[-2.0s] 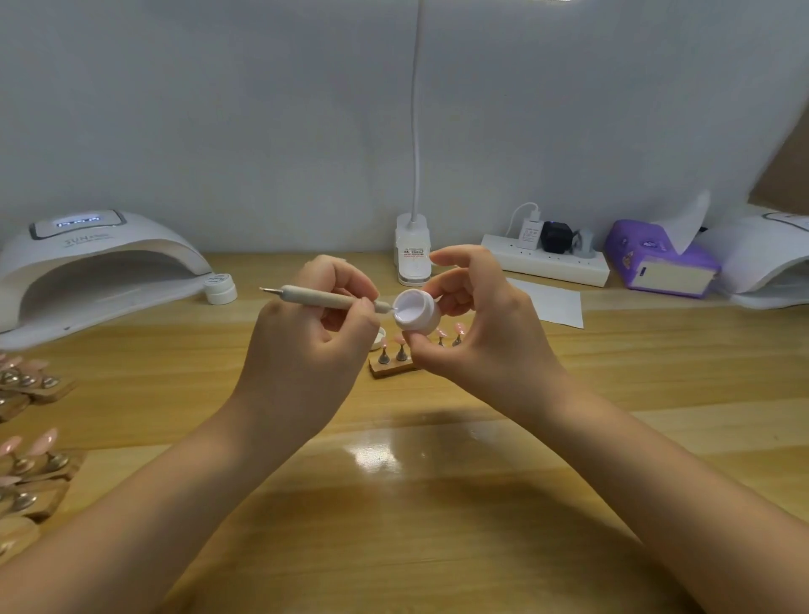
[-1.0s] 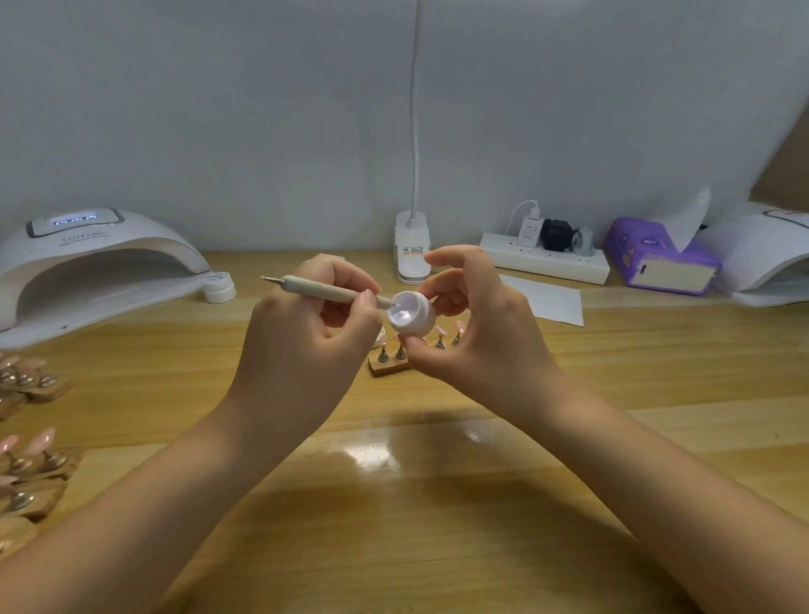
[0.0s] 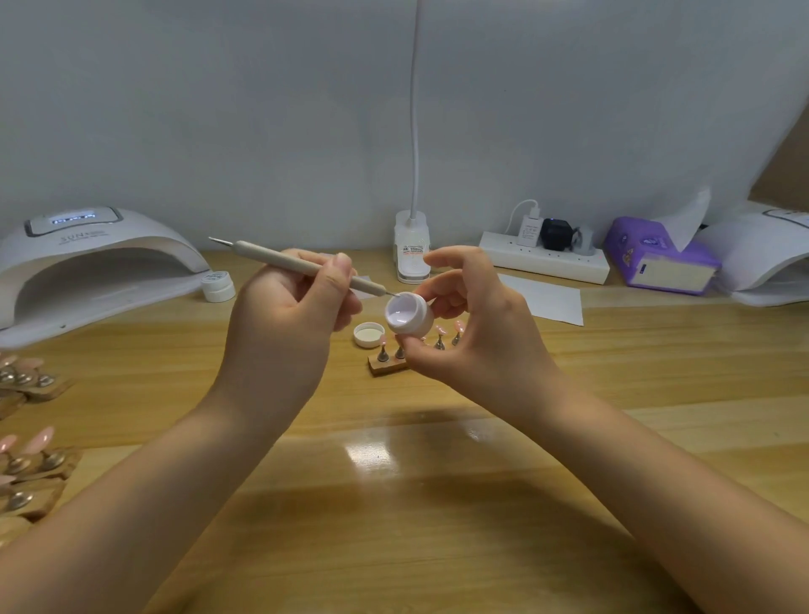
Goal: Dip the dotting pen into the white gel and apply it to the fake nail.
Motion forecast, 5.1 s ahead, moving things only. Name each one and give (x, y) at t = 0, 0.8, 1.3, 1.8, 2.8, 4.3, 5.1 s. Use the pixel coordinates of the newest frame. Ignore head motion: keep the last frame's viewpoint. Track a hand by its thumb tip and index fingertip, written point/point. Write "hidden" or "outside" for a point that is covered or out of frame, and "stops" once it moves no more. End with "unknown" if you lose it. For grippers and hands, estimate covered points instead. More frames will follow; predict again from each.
small open white gel jar: (408, 315) (406, 319) (485, 285) (478, 286) (416, 304) (424, 292) (440, 283)
left hand: (338, 251)/(355, 276) (319, 247)/(334, 274) (332, 273)/(350, 264) (323, 243)/(353, 253) (344, 264)/(363, 273) (323, 251)/(348, 275) (300, 223)/(329, 273)
right hand: (391, 340)/(420, 257) (386, 342)/(422, 267) (467, 285)/(510, 255) (459, 293)/(502, 255) (393, 333)/(435, 262) (404, 315)/(448, 253) (422, 291)/(461, 252)

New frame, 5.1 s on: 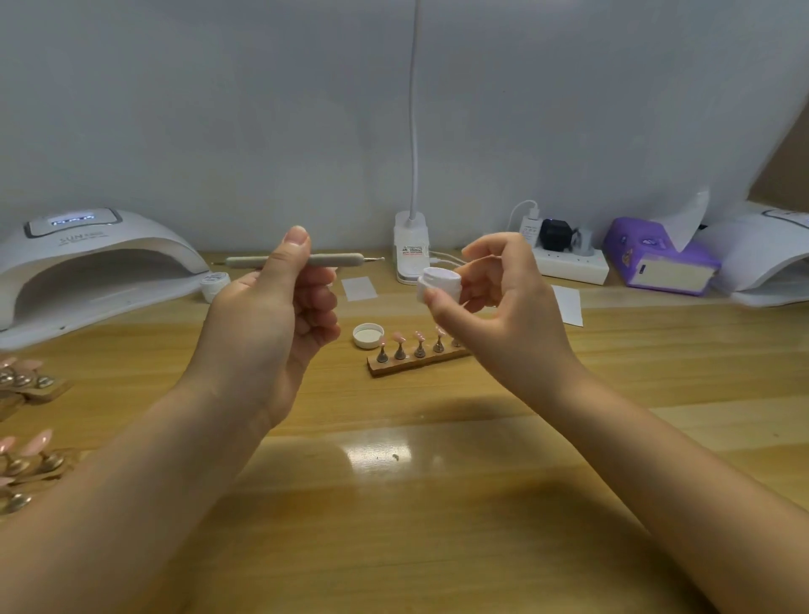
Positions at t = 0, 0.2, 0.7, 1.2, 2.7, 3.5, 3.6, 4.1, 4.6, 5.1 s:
beige double-ended dotting pen: (297, 261) (292, 264) (303, 316) (290, 323) (289, 325) (304, 272) (318, 281) (335, 292) (314, 326) (326, 343)
small open white gel jar: (439, 284) (459, 280) (479, 318) stops
pink fake nail on metal stand: (401, 347) (401, 347) (401, 347) (401, 347) (397, 350) (418, 315) (419, 312) (418, 314) (405, 338) (402, 346)
left hand: (299, 224)/(327, 275) (292, 230)/(315, 280) (321, 306)/(345, 307) (306, 313)/(328, 314) (307, 313)/(325, 317) (346, 263)/(357, 266) (363, 270)/(370, 275) (380, 280)/(383, 286) (347, 306)/(362, 308) (375, 327)/(372, 333)
right hand: (421, 291)/(460, 253) (448, 282)/(484, 255) (466, 318)/(498, 282) (474, 327)/(497, 280) (398, 344)/(403, 358) (416, 320)/(411, 317) (417, 317)/(411, 313) (418, 322)/(413, 312) (407, 343)/(404, 338) (401, 350)/(401, 350)

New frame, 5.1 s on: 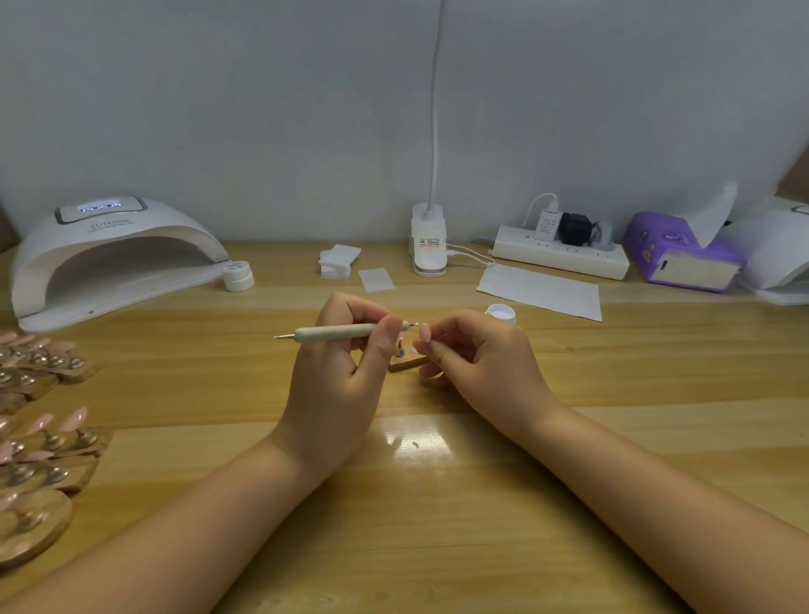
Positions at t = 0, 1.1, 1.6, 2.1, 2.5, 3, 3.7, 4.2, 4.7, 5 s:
pink fake nail on metal stand: (425, 335) (424, 340) (423, 339) (423, 339) (424, 336) (424, 337) (425, 337) (424, 336) (436, 320) (445, 309)
left hand: (398, 316)/(395, 322) (398, 317)/(398, 325) (400, 318)/(400, 325) (400, 319)/(399, 327) (396, 319)/(396, 316) (399, 331)/(402, 331) (401, 329)/(403, 329) (400, 321)/(397, 311) (389, 319)/(390, 310) (376, 313)/(376, 301)
right hand: (421, 340)/(421, 340) (419, 345)/(417, 344) (420, 346)/(418, 341) (418, 348)/(418, 344) (420, 339)/(419, 340) (420, 344)/(418, 339) (421, 344)/(417, 336) (421, 343)/(419, 339) (429, 327)/(426, 322) (441, 316)/(438, 308)

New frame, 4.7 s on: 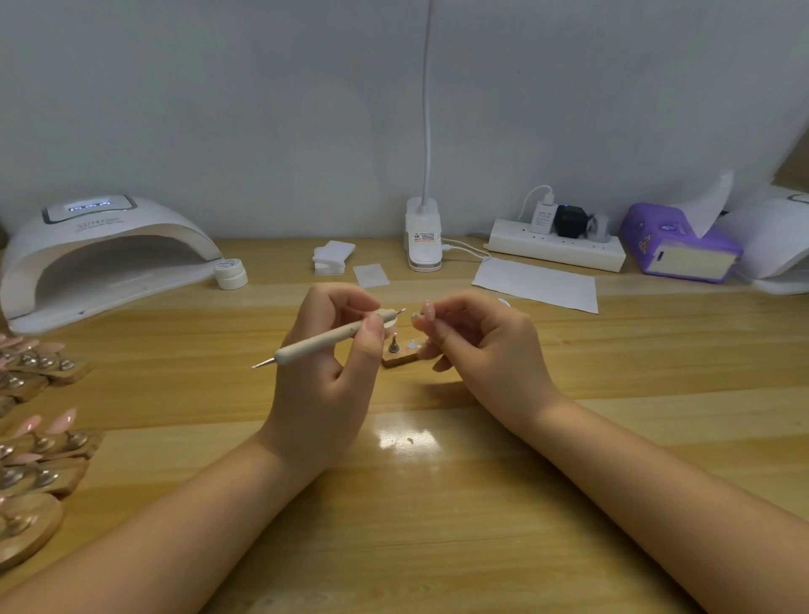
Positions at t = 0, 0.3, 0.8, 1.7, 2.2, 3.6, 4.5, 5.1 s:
beige double-ended dotting pen: (336, 335) (327, 331) (333, 332) (339, 335) (335, 297) (358, 248) (288, 181) (318, 259)
small open white gel jar: (503, 301) (503, 301) (503, 301) (495, 314) (478, 274) (408, 313) (404, 319) (397, 328)
pink fake nail on metal stand: (427, 314) (436, 302) (410, 334) (409, 340) stops
left hand: (381, 314)/(381, 305) (368, 308)/(367, 296) (370, 310)/(370, 298) (387, 313)/(385, 307) (390, 279)/(390, 281) (394, 262)/(391, 269) (339, 164)/(343, 219) (348, 233)/(349, 271)
right hand: (422, 322)/(420, 317) (434, 310)/(431, 303) (408, 330)/(405, 336) (487, 337)/(499, 277) (460, 287)/(490, 231) (393, 348)/(410, 261) (390, 346)/(413, 266) (384, 355)/(409, 273)

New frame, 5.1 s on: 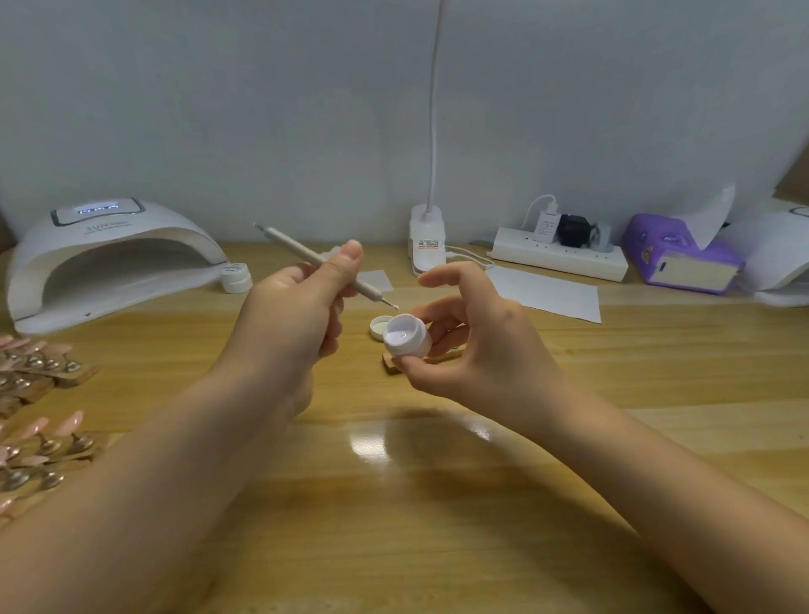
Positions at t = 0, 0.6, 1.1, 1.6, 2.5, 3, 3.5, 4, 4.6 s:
beige double-ended dotting pen: (326, 266) (341, 254) (303, 299) (285, 311) (288, 317) (330, 291) (342, 298) (349, 303) (349, 305)
small open white gel jar: (406, 337) (479, 280) (510, 314) stops
left hand: (356, 241)/(356, 278) (337, 243)/(349, 254) (325, 289)/(339, 292) (304, 301)/(313, 303) (310, 306)/(318, 309) (367, 282)/(375, 296) (386, 292)/(389, 296) (388, 299)/(388, 303) (388, 305)/(391, 308)
right hand: (390, 362)/(415, 281) (455, 297)/(505, 247) (496, 318)/(528, 285) (443, 327)/(459, 338) (410, 339)/(409, 346) (419, 340)/(421, 343) (413, 341)/(411, 338) stops

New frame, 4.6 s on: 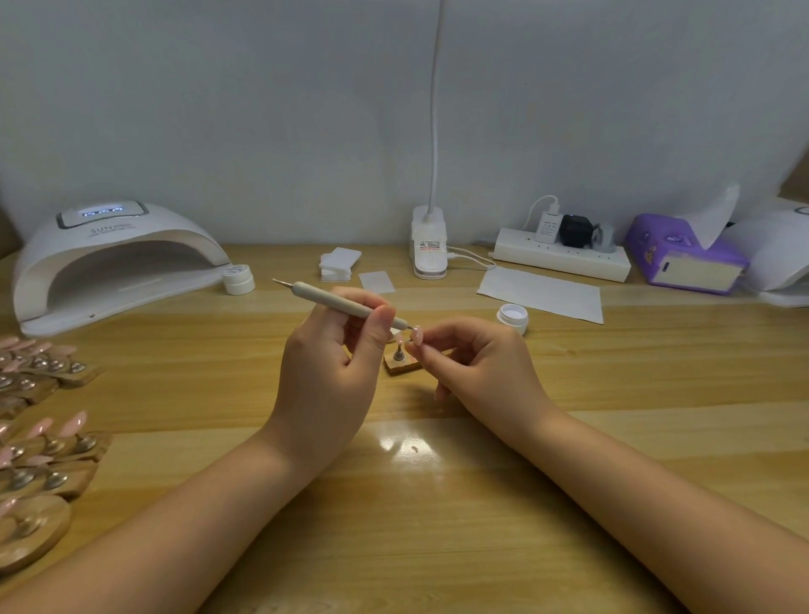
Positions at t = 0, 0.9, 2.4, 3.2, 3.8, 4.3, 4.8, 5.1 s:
beige double-ended dotting pen: (349, 306) (349, 304) (331, 281) (355, 305) (310, 276) (287, 296) (299, 312) (311, 313)
left hand: (388, 306)/(391, 309) (389, 302)/(392, 307) (377, 271)/(386, 279) (392, 304)/(395, 307) (352, 262)/(362, 268) (306, 279)/(323, 288) (316, 298)/(330, 307) (333, 301)/(346, 310)

